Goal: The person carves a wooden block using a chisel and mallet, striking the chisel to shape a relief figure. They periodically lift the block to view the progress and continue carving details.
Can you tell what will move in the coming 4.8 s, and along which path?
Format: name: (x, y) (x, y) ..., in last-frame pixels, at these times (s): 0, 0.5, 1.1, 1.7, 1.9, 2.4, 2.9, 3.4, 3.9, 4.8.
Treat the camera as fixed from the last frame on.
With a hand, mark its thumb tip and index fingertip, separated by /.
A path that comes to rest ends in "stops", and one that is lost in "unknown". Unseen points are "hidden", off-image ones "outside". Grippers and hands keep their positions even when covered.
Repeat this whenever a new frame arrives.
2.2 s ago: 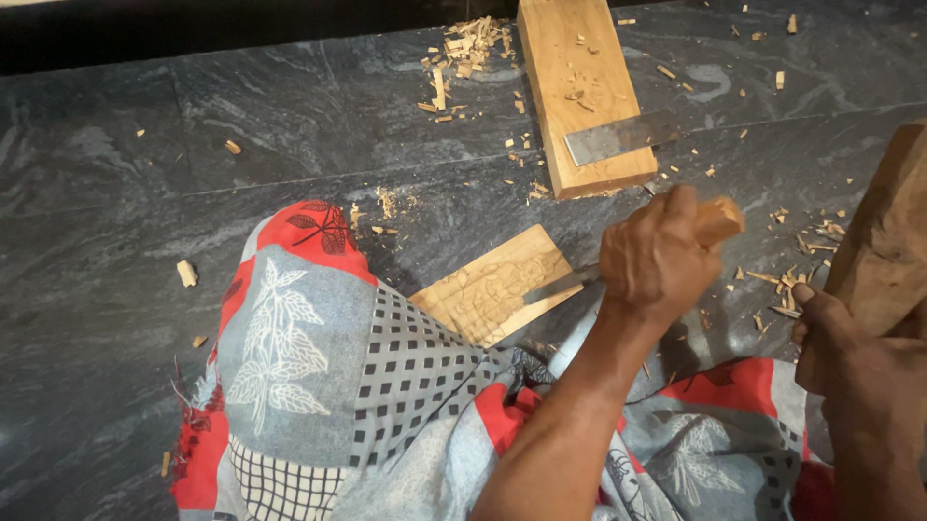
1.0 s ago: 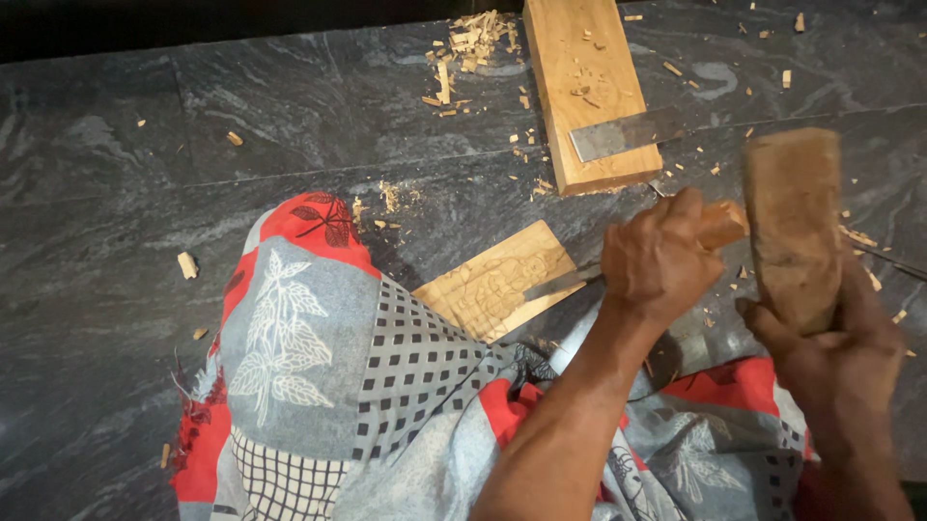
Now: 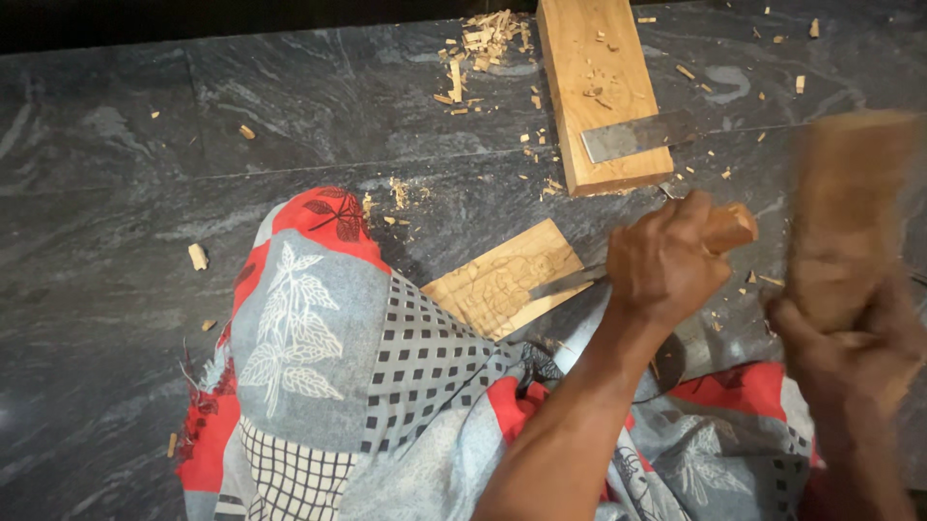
chisel with orange wooden handle: (645, 258) (638, 258) (637, 260) (545, 256) (437, 163) (429, 304) (415, 302) (462, 327) (466, 329) (474, 328)
dark wooden block mallet: (843, 246) (811, 248) (804, 261) (826, 270) (752, 295) (688, 316) (703, 335) (693, 326) stops
left hand: (708, 245)/(704, 206) (702, 242)/(695, 216) (704, 246)/(692, 222) (579, 219)/(573, 202) (403, 141)/(374, 111) (443, 294)/(397, 269) (424, 303)/(399, 277) (481, 326)/(456, 310) (487, 332)/(463, 313) (494, 337)/(476, 315)
right hand: (769, 290)/(824, 263) (761, 296)/(832, 242) (771, 306)/(850, 264) (754, 318)/(813, 272) (707, 326)/(728, 296) (665, 343)/(699, 308) (597, 336)/(606, 284) (679, 353)/(708, 343) (677, 354)/(705, 340) (671, 362)/(705, 338)

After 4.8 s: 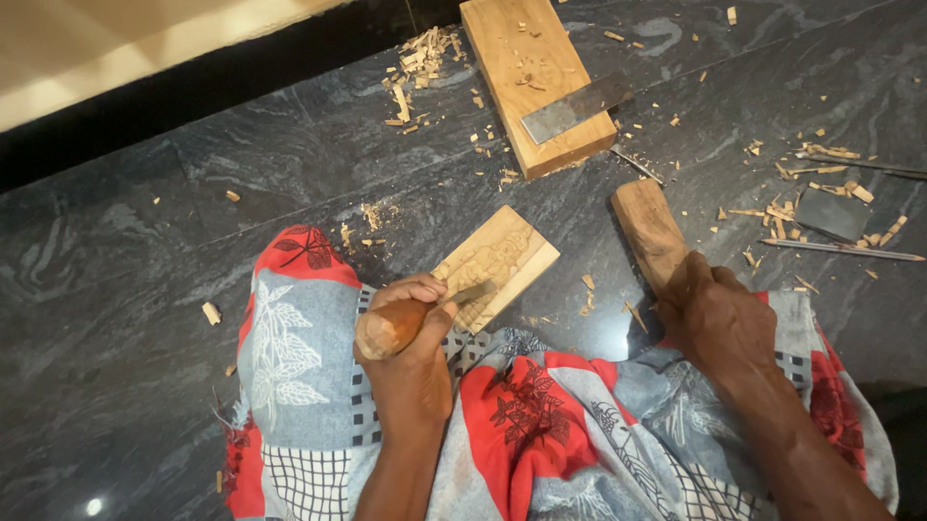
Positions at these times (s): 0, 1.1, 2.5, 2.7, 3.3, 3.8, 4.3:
chisel with orange wooden handle: (429, 310) (439, 311) (442, 292) (460, 294) hidden hidden hidden
dark wooden block mallet: (668, 263) (668, 262) (809, 115) (554, 113) (513, 297) (568, 324) (610, 339)
left hand: (451, 314)/(425, 297) (464, 312)/(449, 302) (470, 280)/(450, 273) (492, 285)/(476, 275) (531, 297)/(504, 278) (564, 315)/(544, 292) (565, 319)/(549, 298)
right hand: (661, 306)/(689, 275) (659, 308)/(691, 268) (696, 185)/(779, 17) (594, 212)/(644, 50) (606, 248)/(515, 222) (619, 292)/(542, 286) (668, 301)/(617, 285)

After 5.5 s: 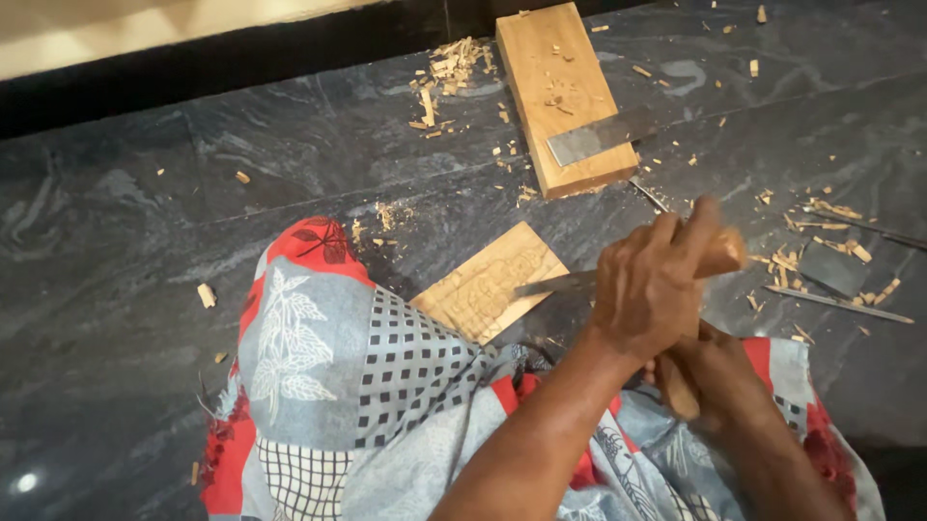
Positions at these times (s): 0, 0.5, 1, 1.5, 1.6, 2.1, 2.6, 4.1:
chisel with orange wooden handle: (630, 271) (618, 264) (605, 260) (592, 253) (591, 253) (360, 180) (655, 298) (727, 279)
dark wooden block mallet: (681, 344) (681, 326) (681, 316) (767, 232) (751, 237) (687, 299) (688, 281) (688, 281)
carved wooden relief block: (490, 285) (490, 285) (490, 285) (490, 285) (490, 285) (490, 285) (490, 285) (504, 232)
left hand: (710, 260)/(708, 191) (701, 249)/(671, 227) (677, 240)/(651, 220) (658, 222)/(633, 215) (654, 222)/(628, 218) (380, 116)/(360, 114) (653, 235)/(603, 186) (534, 280)/(499, 174)
right hand: (660, 336)/(649, 329) (655, 332)/(650, 331) (649, 324)/(650, 318) (733, 303)/(815, 201) (734, 311)/(815, 201) (667, 337)/(674, 292) (629, 308)/(638, 275) (690, 283)/(693, 286)

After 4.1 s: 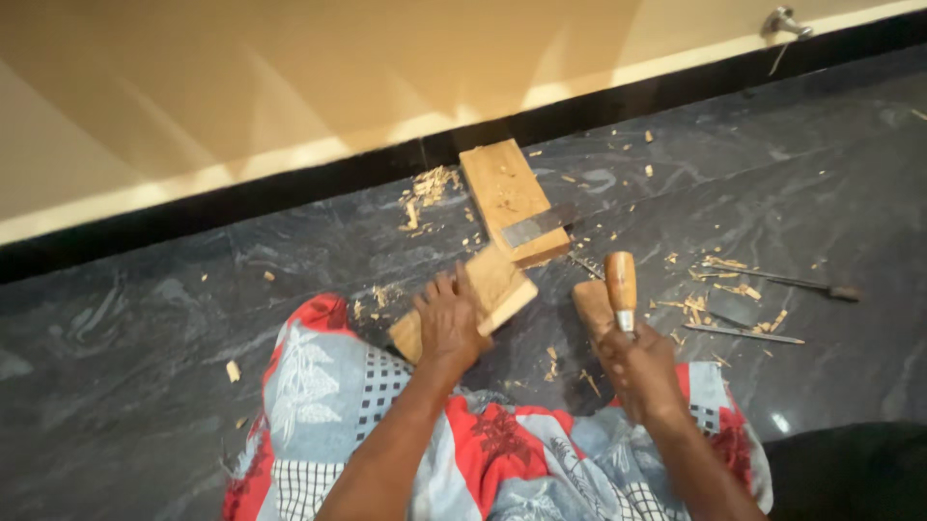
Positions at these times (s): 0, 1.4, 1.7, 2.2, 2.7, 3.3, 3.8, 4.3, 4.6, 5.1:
chisel with orange wooden handle: (626, 326) (796, 278) (789, 279) (815, 284) (807, 284) (787, 280) (784, 279) (769, 278) (756, 275) (675, 280)
carved wooden relief block: (463, 304) (638, 305) (634, 310) (638, 305) (637, 306) (631, 307) (628, 306) (614, 318) (607, 318) (562, 317)
left hand: (491, 342)/(457, 263) (585, 244)/(597, 191) (576, 243)/(588, 195) (573, 241)/(596, 204) (572, 254)/(595, 212) (571, 242)/(592, 194) (568, 246)/(589, 198) (556, 250)/(578, 230) (549, 249)/(571, 231) (524, 255)/(543, 239)
right hand: (601, 331)/(605, 334) (730, 280)/(734, 270) (732, 278)/(734, 271) (744, 292)/(745, 273) (744, 298)/(743, 275) (738, 289)/(726, 274) (733, 285)/(721, 272) (714, 288)/(713, 278) (703, 282)/(699, 273) (633, 276)/(636, 274)

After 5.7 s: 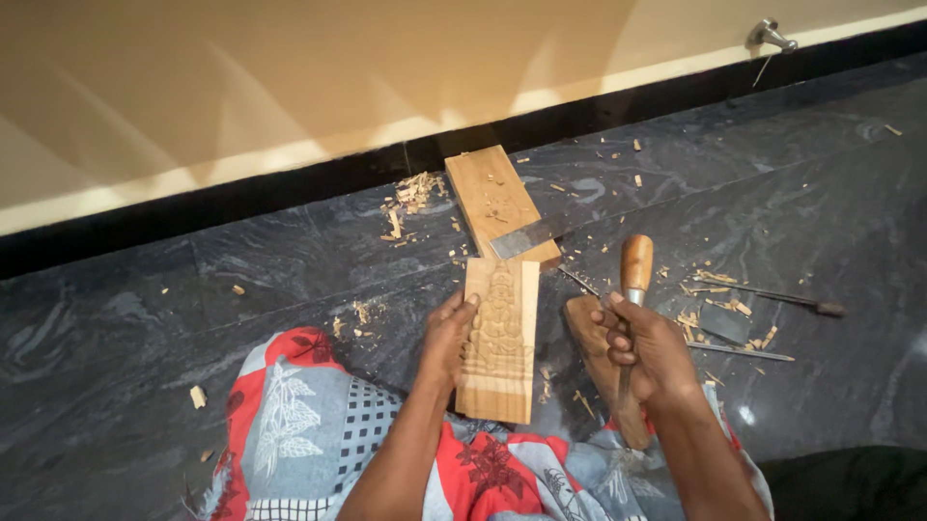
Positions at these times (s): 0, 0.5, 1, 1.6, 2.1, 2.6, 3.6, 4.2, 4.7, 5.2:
chisel with orange wooden handle: (632, 318) (626, 314) (623, 315) (622, 316) (621, 311) (660, 319) (555, 373) (537, 371) (532, 367) (537, 373)
carved wooden relief block: (498, 340) (496, 338) (493, 341) (493, 340) (482, 332) (493, 342) (495, 323) stops
left hand: (477, 300)/(485, 284) (475, 299)/(482, 279) (476, 299)/(484, 282) (489, 295)/(493, 282) (473, 285)/(476, 298) (463, 295)/(463, 316) (466, 281)/(471, 290) (482, 285)/(473, 296) (482, 285)/(470, 295) (482, 283)/(471, 288)
right hand: (616, 299)/(611, 307) (613, 298)/(604, 303) (612, 299)/(602, 305) (612, 303)/(601, 309) (618, 288)/(605, 304) (656, 322)/(643, 289) (561, 399)/(562, 367) (544, 398)/(540, 355) stops

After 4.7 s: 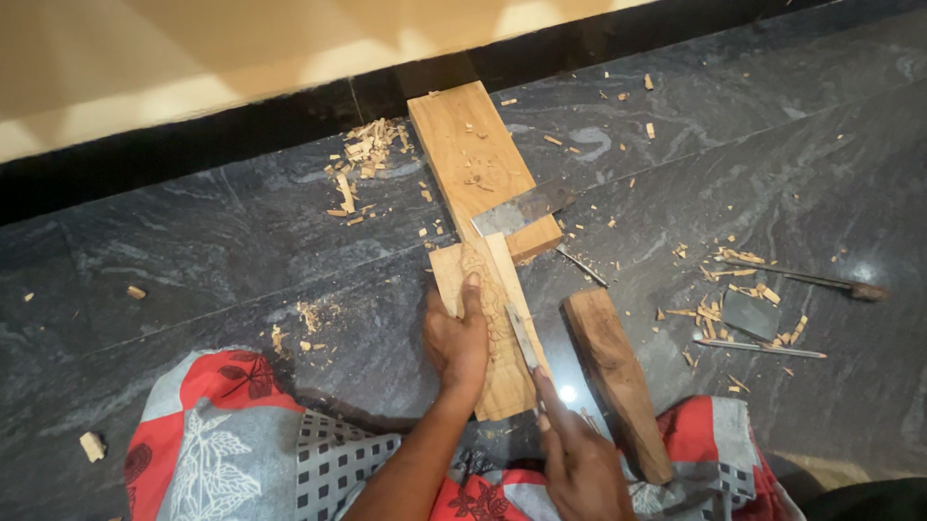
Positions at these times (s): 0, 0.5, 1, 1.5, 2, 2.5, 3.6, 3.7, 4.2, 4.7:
left hand: (473, 281)/(456, 288) (473, 280)/(457, 281) (472, 283)/(455, 281) (474, 277)/(459, 277) (471, 276)/(456, 272) (473, 276)/(458, 276) (475, 278)/(459, 276) (473, 277)/(459, 273) stops

